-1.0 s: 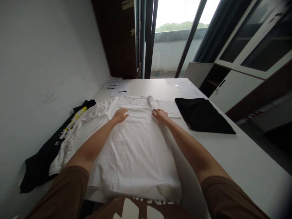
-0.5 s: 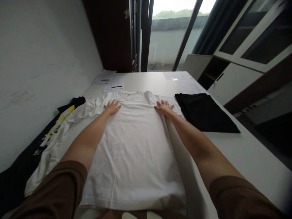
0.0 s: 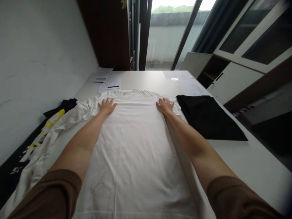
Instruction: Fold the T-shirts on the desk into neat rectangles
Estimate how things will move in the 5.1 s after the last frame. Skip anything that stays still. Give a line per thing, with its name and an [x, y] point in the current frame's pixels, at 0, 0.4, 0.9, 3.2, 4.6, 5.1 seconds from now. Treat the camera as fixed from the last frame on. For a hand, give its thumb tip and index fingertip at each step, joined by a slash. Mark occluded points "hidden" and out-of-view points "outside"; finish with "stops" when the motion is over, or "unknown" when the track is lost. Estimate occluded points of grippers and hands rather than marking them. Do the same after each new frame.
white T-shirt: [135, 140] [138, 140] [142, 140] [110, 148] [112, 145] [114, 145]
left hand: [117, 103]/[113, 99] [118, 104]/[116, 98] [138, 111]/[138, 105] outside/[131, 213] [84, 137]/[81, 133] [84, 136]/[84, 136]
right hand: [157, 102]/[159, 99] [177, 105]/[180, 104] [177, 105]/[174, 100] [116, 101]/[115, 93] [109, 110]/[109, 109] [104, 105]/[105, 107]

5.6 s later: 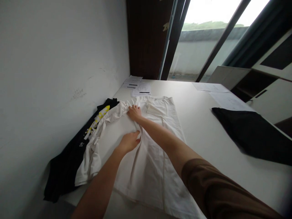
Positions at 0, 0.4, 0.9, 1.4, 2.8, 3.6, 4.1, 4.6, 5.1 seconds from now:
left hand: [138, 139]/[138, 137] [144, 140]/[145, 133] [145, 141]/[146, 135] [135, 131]/[134, 135] [126, 125]/[124, 128] [129, 126]/[127, 129] [129, 126]/[126, 129] stops
right hand: [129, 112]/[129, 110] [136, 109]/[135, 108] [142, 104]/[141, 103] [158, 103]/[160, 101] [151, 103]/[150, 105] [140, 108]/[140, 109] [146, 107]/[146, 107] [154, 106]/[155, 106] [150, 107]/[149, 104]

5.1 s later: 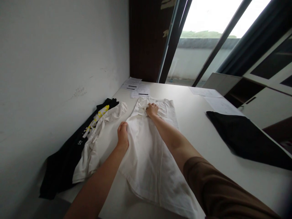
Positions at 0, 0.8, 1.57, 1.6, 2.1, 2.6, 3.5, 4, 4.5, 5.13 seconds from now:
white T-shirt: [153, 147] [152, 146] [154, 148] [154, 149] [155, 146] [155, 147] [154, 146] [161, 148] stops
left hand: [126, 123]/[125, 128] [126, 124]/[125, 128] [131, 126]/[129, 129] [131, 126]/[129, 129] [133, 126]/[130, 129] [133, 125]/[132, 129] [134, 127]/[133, 129] [150, 153]/[148, 152] [153, 167]/[151, 170] [147, 164]/[145, 168]
right hand: [148, 108]/[148, 105] [149, 108]/[151, 107] [152, 109]/[153, 109] [152, 109]/[153, 109] [154, 115]/[152, 114] [153, 114]/[151, 112] [136, 91]/[136, 93] unknown

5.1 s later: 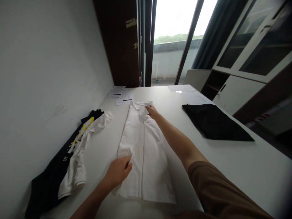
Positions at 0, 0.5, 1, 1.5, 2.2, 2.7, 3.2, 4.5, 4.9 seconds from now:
left hand: [129, 162]/[128, 166] [140, 155]/[135, 159] [146, 166]/[144, 168] [149, 175]/[149, 165] [145, 178]/[153, 176] [147, 178]/[147, 173] [143, 179]/[152, 172] [145, 177]/[150, 168] [145, 177]/[149, 169]
right hand: [146, 105]/[147, 105] [136, 103]/[138, 103] unknown

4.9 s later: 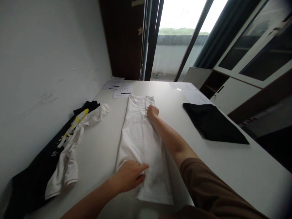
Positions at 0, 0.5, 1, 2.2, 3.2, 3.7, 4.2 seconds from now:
white T-shirt: [142, 142] [142, 140] [142, 140] [144, 145] [145, 141] [146, 150] [146, 148]
left hand: [143, 177]/[148, 169] [145, 198]/[153, 189] [136, 190]/[141, 182] [102, 197]/[113, 182] [125, 176]/[131, 166] [121, 189]/[127, 177] [117, 200]/[135, 200]
right hand: [150, 108]/[150, 107] [144, 113]/[144, 109] [153, 139]/[149, 131] [166, 192]/[154, 184] unknown

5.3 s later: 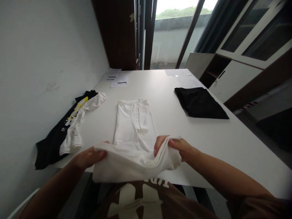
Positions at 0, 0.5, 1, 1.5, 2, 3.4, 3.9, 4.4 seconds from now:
white T-shirt: [135, 143] [136, 124] [135, 122] [134, 120] stops
right hand: [167, 138]/[154, 149] [146, 95]/[141, 98] [144, 102]/[145, 102] [146, 101]/[147, 102] [147, 99]/[148, 98] [135, 105]/[135, 101] [135, 116]/[132, 112] [134, 137]/[128, 130]

